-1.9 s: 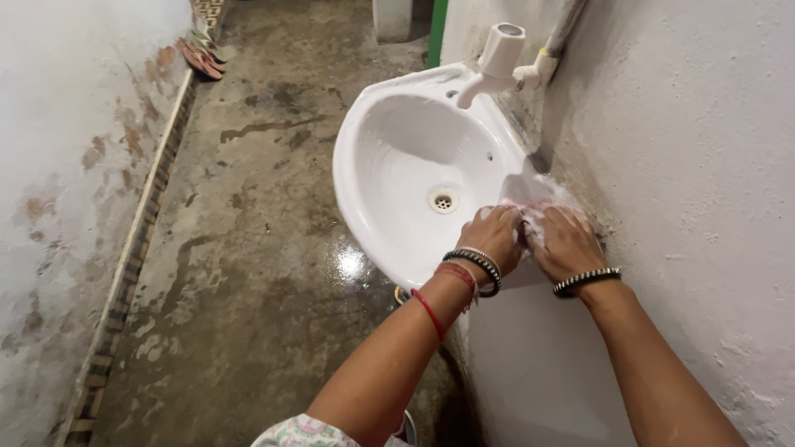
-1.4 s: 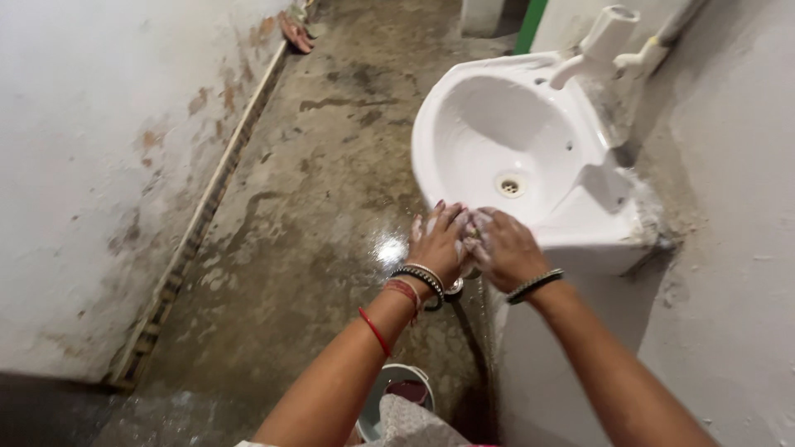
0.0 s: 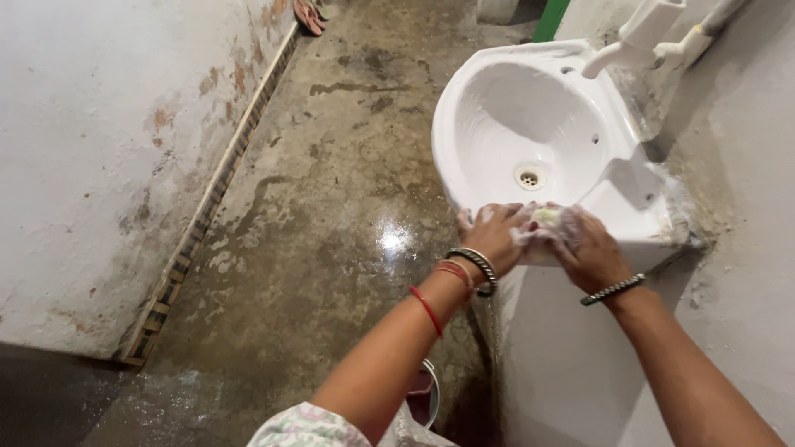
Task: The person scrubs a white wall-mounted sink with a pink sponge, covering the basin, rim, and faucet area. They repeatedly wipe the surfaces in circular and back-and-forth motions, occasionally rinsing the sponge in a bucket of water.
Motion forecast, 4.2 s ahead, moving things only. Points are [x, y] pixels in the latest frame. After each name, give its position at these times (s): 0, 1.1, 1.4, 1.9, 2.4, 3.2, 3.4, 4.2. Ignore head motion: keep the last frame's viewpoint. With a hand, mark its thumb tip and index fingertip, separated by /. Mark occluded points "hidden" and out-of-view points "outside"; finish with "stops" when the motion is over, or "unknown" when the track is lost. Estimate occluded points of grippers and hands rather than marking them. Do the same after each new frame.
soapy pink sponge scrubber: [542, 225] [517, 241] [601, 243] [653, 222] [623, 240] [652, 256] [564, 262] [553, 279]
left hand: [523, 232]/[529, 205] [510, 256]/[509, 219] [569, 260]/[578, 220] [630, 248]/[630, 228] [600, 260]/[593, 251] [619, 271]/[625, 259] [539, 273]/[564, 258] [529, 284]/[561, 283]
right hand: [542, 234]/[543, 215] [528, 257]/[522, 227] [622, 274]/[607, 243] [663, 250]/[659, 225] [634, 265]/[627, 244] [639, 275]/[654, 258] [552, 287]/[566, 273] [517, 291]/[547, 278]

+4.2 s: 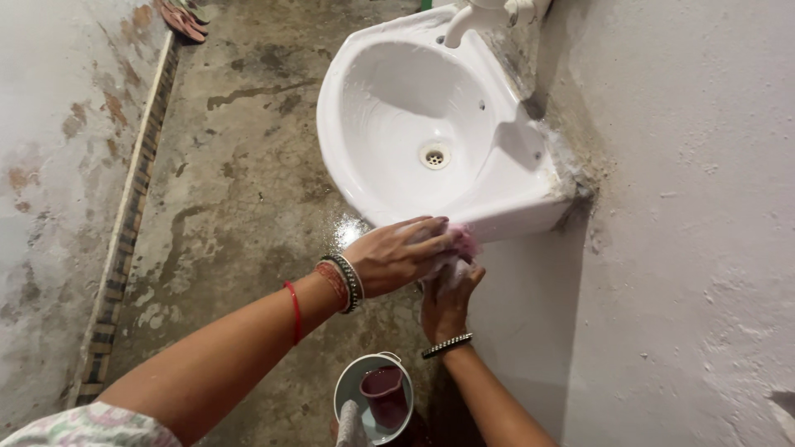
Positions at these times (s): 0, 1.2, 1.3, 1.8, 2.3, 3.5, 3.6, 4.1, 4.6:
soapy pink sponge scrubber: [457, 250] [539, 164] [542, 170] [530, 180] [404, 222] [514, 208] [480, 220] [529, 210] [444, 247]
left hand: [432, 262]/[459, 253] [517, 188]/[521, 183] [512, 196]/[512, 193] [516, 189]/[507, 185] [399, 236]/[403, 225] [492, 219]/[493, 206] [464, 231]/[466, 217] [491, 231]/[521, 193] [415, 258]/[449, 241]
right hand: [432, 268]/[457, 248] [548, 186]/[546, 172] [536, 204]/[542, 183] [529, 189]/[536, 161] [408, 236]/[404, 212] [516, 225]/[512, 198] [485, 229]/[482, 213] [512, 239]/[521, 228] [449, 260]/[455, 261]

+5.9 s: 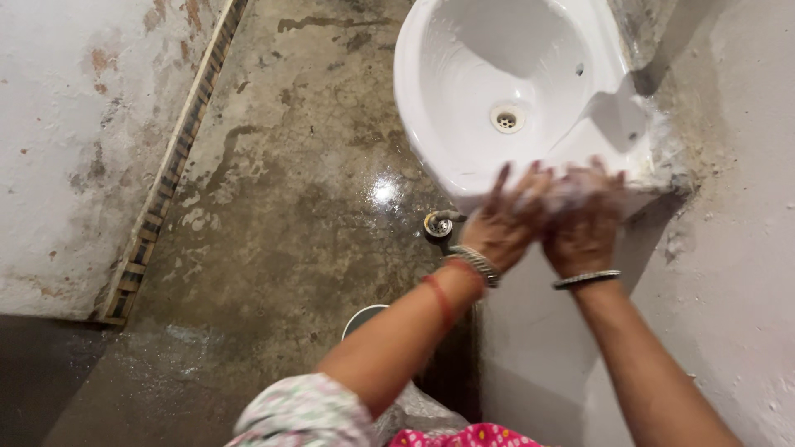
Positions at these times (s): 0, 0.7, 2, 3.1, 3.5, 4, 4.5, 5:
soapy pink sponge scrubber: [564, 194] [593, 195] [435, 179] [417, 127] [396, 83] [425, 134] [405, 100] [402, 86]
left hand: [528, 206]/[561, 181] [565, 214]/[590, 179] [433, 196]/[430, 142] [403, 127]/[401, 102] [389, 80]/[387, 65] [411, 138]/[410, 110] [396, 103]/[394, 80] [391, 84]/[392, 63]
right hand: [544, 194]/[555, 175] [564, 197]/[585, 171] [431, 213]/[429, 149] [431, 141]/[422, 122] [404, 90]/[407, 75] [442, 151]/[439, 121] [411, 111]/[405, 95] [416, 114]/[406, 93]

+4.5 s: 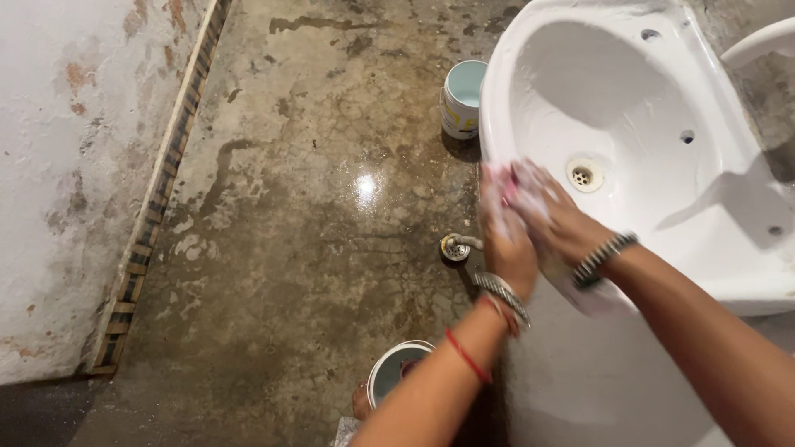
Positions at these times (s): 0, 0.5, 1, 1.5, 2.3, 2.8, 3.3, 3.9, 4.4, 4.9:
soapy pink sponge scrubber: [512, 194] [499, 170] [543, 238] [548, 248] [564, 250] [547, 237] [512, 195] [509, 187] [549, 240] [552, 239]
left hand: [509, 203]/[499, 170] [498, 177]/[492, 147] [547, 260]/[530, 221] [555, 268]/[540, 224] [570, 272]/[555, 225] [554, 255]/[535, 210] [516, 204]/[507, 169] [506, 204]/[500, 167] [542, 261]/[538, 213] [548, 256]/[543, 214]
right hand: [520, 209]/[502, 181] [512, 201]/[493, 171] [556, 258]/[541, 214] [563, 265]/[553, 223] [567, 268]/[564, 222] [547, 256]/[532, 223] [514, 203]/[506, 170] [513, 200]/[509, 173] [552, 262]/[541, 226] [551, 255]/[550, 207]

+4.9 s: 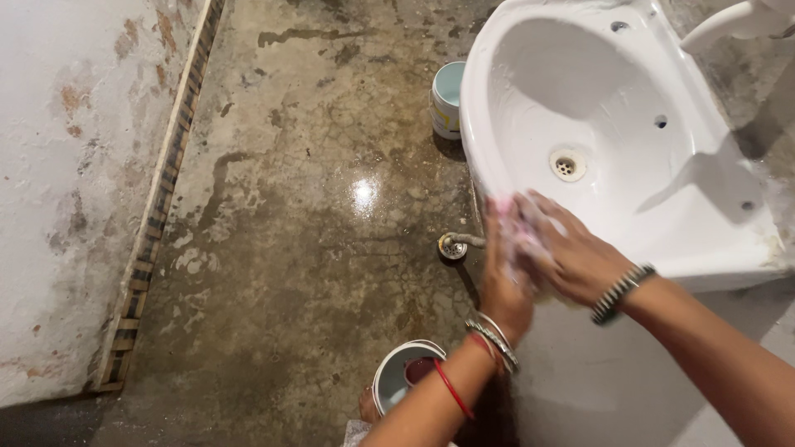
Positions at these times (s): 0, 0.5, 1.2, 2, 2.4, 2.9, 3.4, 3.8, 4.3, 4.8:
soapy pink sponge scrubber: [517, 225] [491, 187] [495, 200] [531, 238] [501, 211] [478, 167] [504, 231] [473, 179] [519, 235] [474, 173]
left hand: [512, 241]/[506, 201] [487, 192]/[488, 164] [500, 207]/[495, 174] [532, 261]/[523, 217] [499, 230]/[495, 194] [475, 174]/[474, 147] [506, 252]/[493, 213] [470, 188]/[468, 159] [525, 264]/[514, 219] [471, 185]/[472, 154]
right hand: [517, 241]/[516, 195] [498, 202]/[490, 174] [502, 214]/[495, 199] [540, 258]/[531, 210] [508, 231]/[507, 187] [481, 175]/[482, 139] [511, 253]/[507, 204] [480, 186]/[478, 155] [529, 259]/[526, 206] [477, 176]/[478, 142]

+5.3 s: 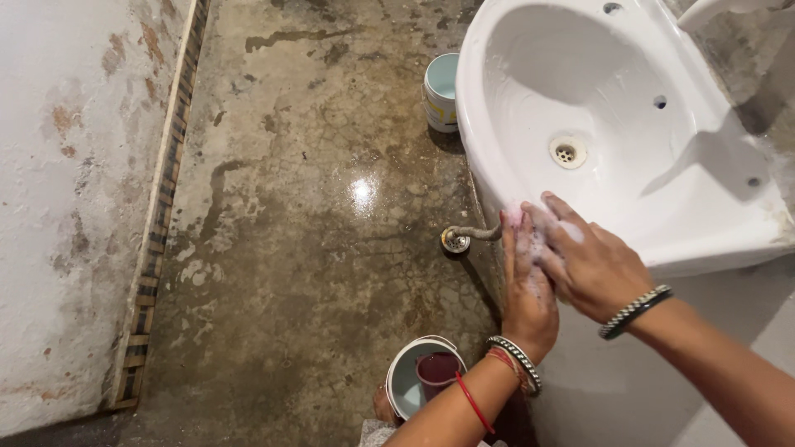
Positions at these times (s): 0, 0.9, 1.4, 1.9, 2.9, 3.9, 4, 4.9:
soapy pink sponge scrubber: [527, 231] [535, 237] [500, 197] [675, 276] [716, 208] [731, 198] [732, 207] [682, 239]
left hand: [538, 255]/[524, 213] [547, 271]/[542, 215] [499, 213]/[497, 175] [684, 291]/[650, 231] [697, 220]/[698, 202] [704, 212]/[693, 184] [697, 222]/[694, 192] [664, 257]/[636, 230]
right hand: [533, 252]/[528, 202] [553, 259]/[548, 213] [502, 207]/[510, 178] [674, 267]/[664, 249] [728, 232]/[720, 206] [743, 211]/[733, 179] [742, 225]/[732, 191] [679, 254]/[671, 226]

